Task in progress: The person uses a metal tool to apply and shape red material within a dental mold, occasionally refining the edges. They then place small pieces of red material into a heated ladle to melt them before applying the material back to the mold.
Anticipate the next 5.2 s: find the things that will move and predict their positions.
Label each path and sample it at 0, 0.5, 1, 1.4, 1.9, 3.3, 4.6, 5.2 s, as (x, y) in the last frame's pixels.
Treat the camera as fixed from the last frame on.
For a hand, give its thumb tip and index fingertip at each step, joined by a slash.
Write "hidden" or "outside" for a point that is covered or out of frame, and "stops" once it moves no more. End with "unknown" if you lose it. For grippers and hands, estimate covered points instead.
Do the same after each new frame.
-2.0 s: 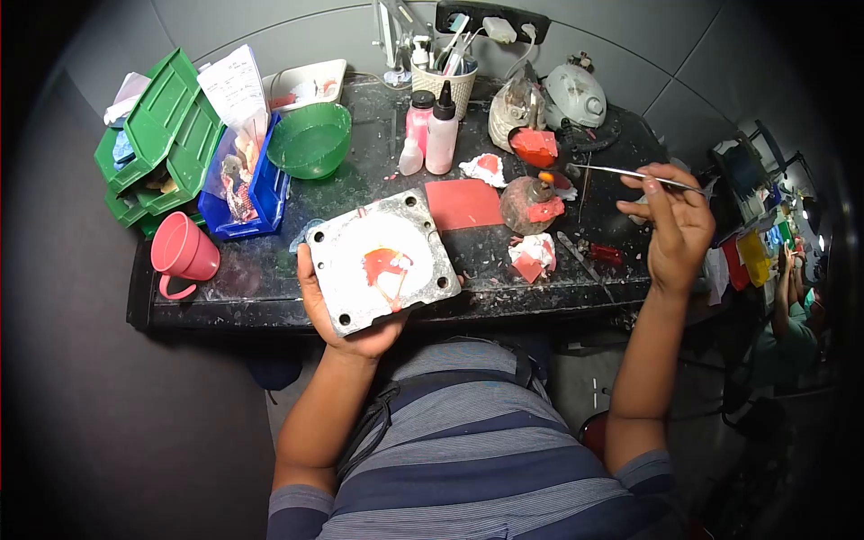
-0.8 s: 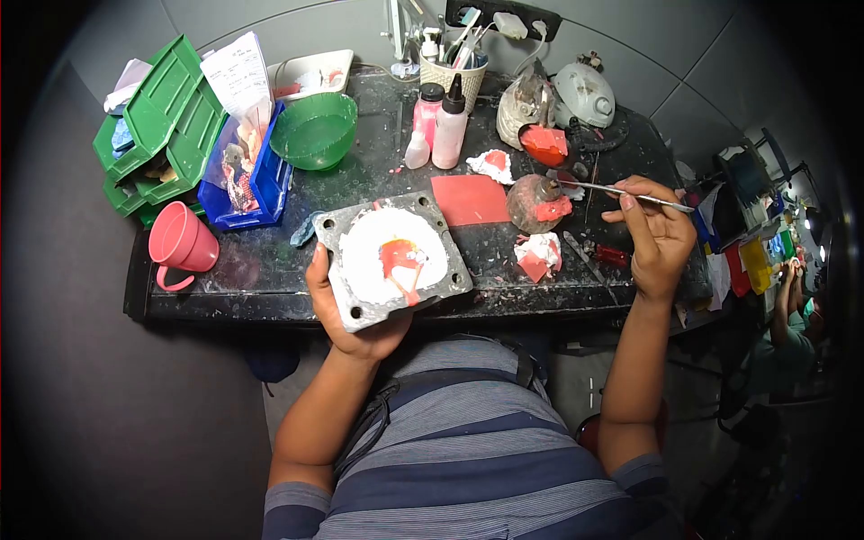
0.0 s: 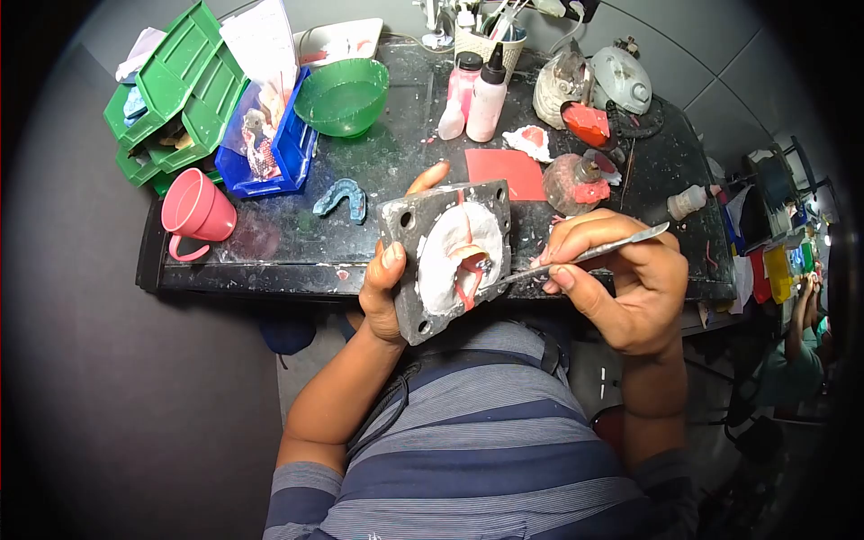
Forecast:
square metal dental mold with white plaster: (447, 261) (446, 259) (443, 257) (439, 252) (424, 233) (443, 240) (440, 240) (434, 240)
thin double-ended metal wax spatula: (576, 259) (559, 262) (560, 267) (642, 201) (666, 158) (543, 249) (665, 195) (702, 189)
left hand: (395, 252)/(440, 167) (384, 244)/(434, 168) (381, 242)/(436, 170) (356, 229)/(430, 170) (329, 205)/(407, 171) (366, 194)/(434, 178) (362, 190)/(427, 171) (355, 190)/(432, 173)
right hand: (557, 271)/(558, 256) (537, 273)/(543, 264) (536, 275)/(543, 265) (636, 204)/(638, 183) (669, 157)/(669, 145) (531, 256)/(530, 237) (670, 186)/(657, 170) (691, 189)/(681, 175)

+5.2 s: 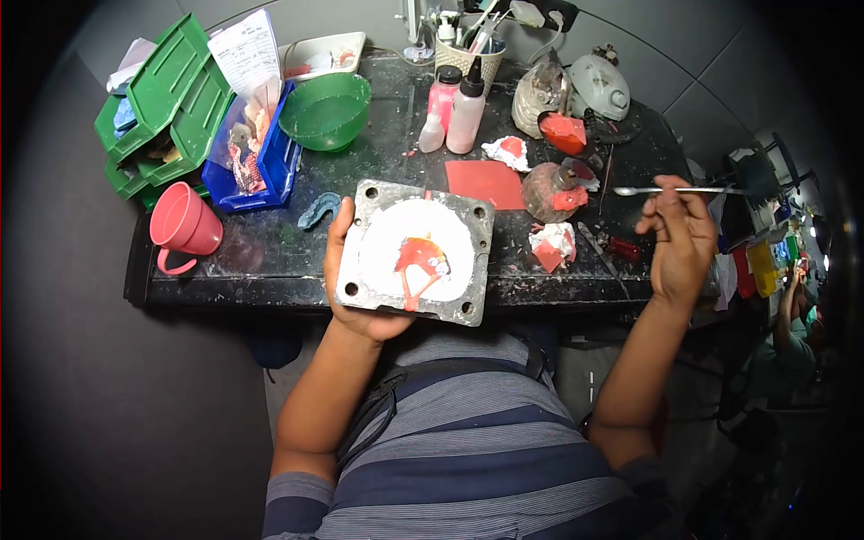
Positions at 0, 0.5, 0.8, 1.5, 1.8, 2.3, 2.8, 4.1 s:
square metal dental mold with white plaster: (416, 251) (414, 252) (410, 253) (399, 256) (402, 258) (404, 258) (407, 259) (400, 245)
thin double-ended metal wax spatula: (679, 190) (636, 180) (637, 180) (633, 205) (542, 303) (515, 314) (534, 326) (633, 202)
right hand: (668, 191)/(657, 178) (626, 176)/(621, 166) (629, 177)/(622, 166) (631, 201)/(619, 189) (544, 305)/(530, 289) (495, 318)/(488, 302) (500, 330)/(497, 311) (631, 200)/(620, 188)

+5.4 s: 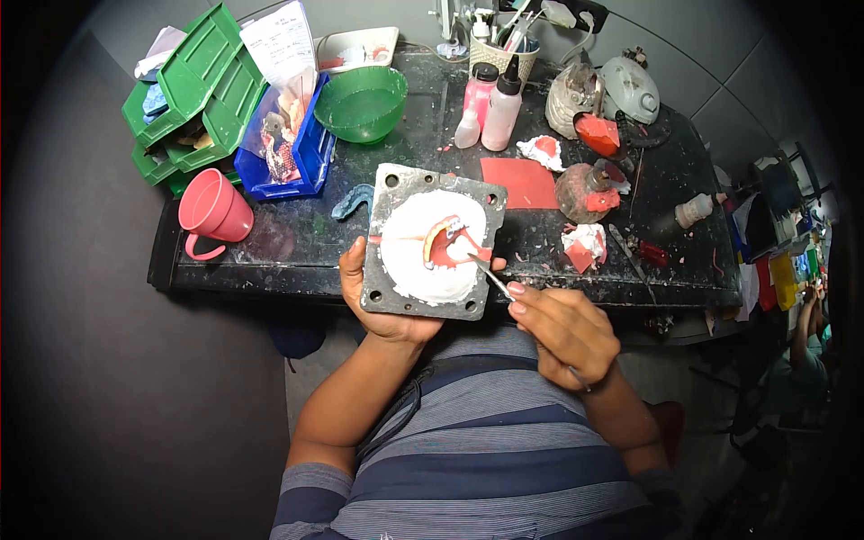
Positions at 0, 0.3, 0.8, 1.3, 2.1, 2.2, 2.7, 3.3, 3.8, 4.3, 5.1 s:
thin double-ended metal wax spatula: (531, 313) (524, 313) (510, 322) (508, 320) (650, 218) (621, 241) (534, 285) (532, 293) (536, 287) (651, 211) (575, 264)
left hand: (347, 238)/(429, 193) (338, 241)/(424, 185) (337, 241)/(413, 183) (338, 240)/(415, 181) (342, 231)/(429, 185) (343, 230)/(428, 185) (339, 234)/(412, 188) (341, 233)/(427, 186) (338, 236)/(419, 188) (339, 233)/(410, 181) (353, 213)/(436, 181)
right hand: (539, 329)/(517, 302) (532, 333)/(510, 303) (520, 336)/(497, 309) (516, 332)/(494, 302) (661, 213)/(644, 198) (623, 230)/(604, 218) (532, 288)/(513, 272) (528, 298)/(515, 275) (530, 293)/(518, 273) (668, 216)/(654, 203) (582, 260)/(564, 252)

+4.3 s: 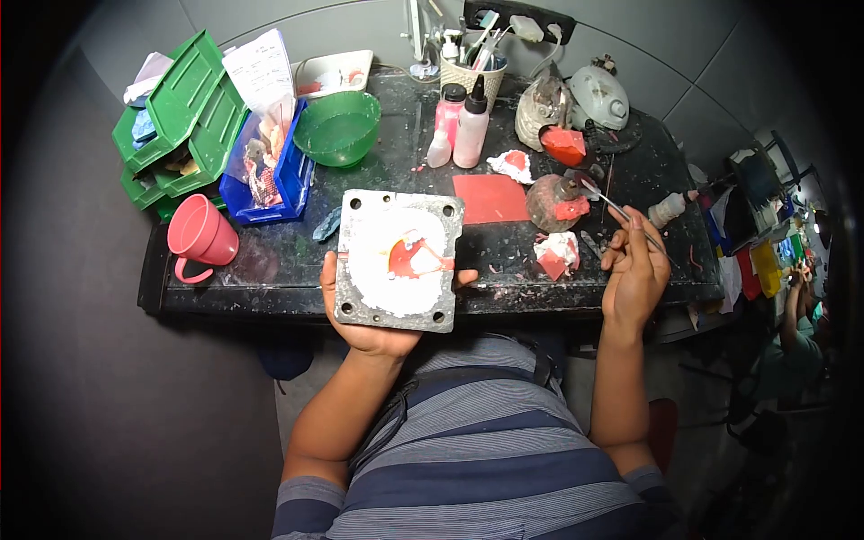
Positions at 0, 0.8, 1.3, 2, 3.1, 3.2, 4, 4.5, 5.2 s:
square metal dental mold with white plaster: (398, 261) (409, 262) (412, 265) (417, 266) (413, 271) (414, 272) (416, 273) (415, 273) (411, 262)
thin double-ended metal wax spatula: (621, 215) (546, 270) (534, 271) (536, 272) (634, 206) (628, 218) (547, 310) (535, 310) (639, 236)
left hand: (320, 254)/(384, 202) (333, 234)/(409, 201) (337, 233)/(418, 205) (343, 232)/(424, 206) (324, 254)/(402, 203) (324, 256)/(402, 202) (327, 263)/(411, 215) (327, 258)/(408, 212) (291, 260)/(390, 204)
right hand: (637, 217)/(624, 207) (549, 266)/(532, 261) (521, 272)/(507, 267) (522, 273)/(509, 269) (636, 204)/(626, 195) (626, 217)/(615, 208) (515, 315)/(510, 303) (512, 319)/(512, 304) (636, 221)/(635, 238)

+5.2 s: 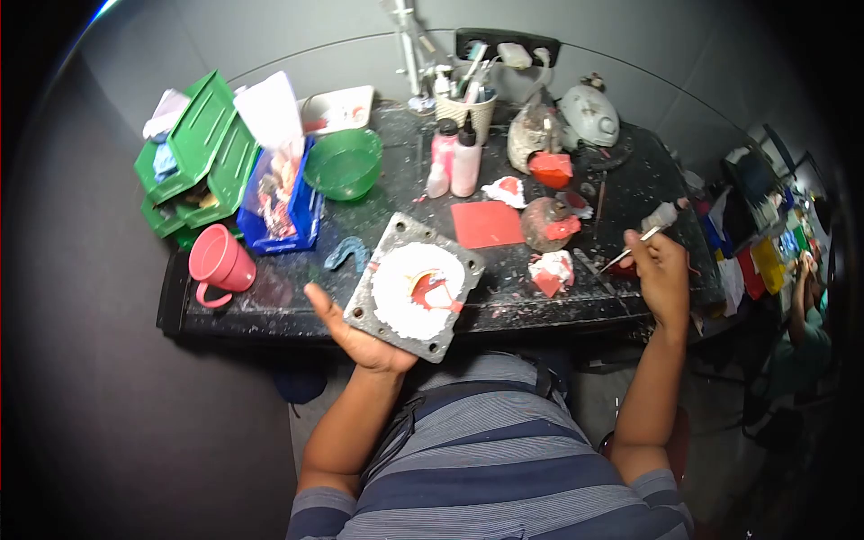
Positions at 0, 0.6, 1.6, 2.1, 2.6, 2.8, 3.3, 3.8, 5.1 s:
square metal dental mold with white plaster: (414, 286) (405, 282) (419, 278) (421, 278) (433, 289) (435, 288) (435, 282) (433, 287) hidden
flat-handled metal scalpel: (599, 281) (599, 281) (600, 284) (614, 294) (600, 297) (566, 316) (533, 311) (507, 340) (510, 335)
left hand: (305, 287)/(394, 234) (337, 271)/(374, 244) (398, 241)/(383, 244) (428, 329)/(403, 242) (431, 343)/(422, 247) (437, 343)/(425, 245) (439, 321)/(428, 245) (447, 323)/(432, 249) unknown
right hand: (625, 235)/(626, 251) (631, 277)/(646, 274) (627, 316)/(634, 308) (627, 328)/(630, 321) (592, 337)/(589, 325) (523, 342)/(533, 334) (500, 311)/(486, 294) (480, 342)/(467, 321) (480, 337)/(471, 315)

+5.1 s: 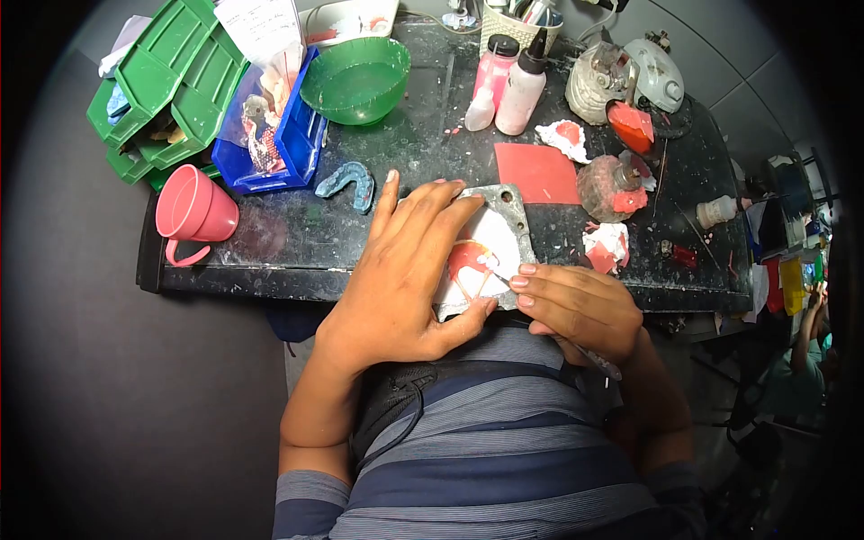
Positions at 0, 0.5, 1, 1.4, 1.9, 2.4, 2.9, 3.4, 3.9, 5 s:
flat-handled metal scalpel: (556, 324) (549, 326) (550, 323) (605, 311) (651, 305) (656, 309) (637, 288) (574, 282) (549, 281) (560, 281)
right hand: (521, 324)/(519, 300) (517, 322)/(509, 302) (519, 317)/(512, 293) (567, 310)/(563, 276) (640, 305)/(604, 273) (638, 307)/(608, 277) (592, 359)/(602, 242) (558, 279)/(552, 264) (525, 288)/(531, 270) (549, 282)/(558, 271)

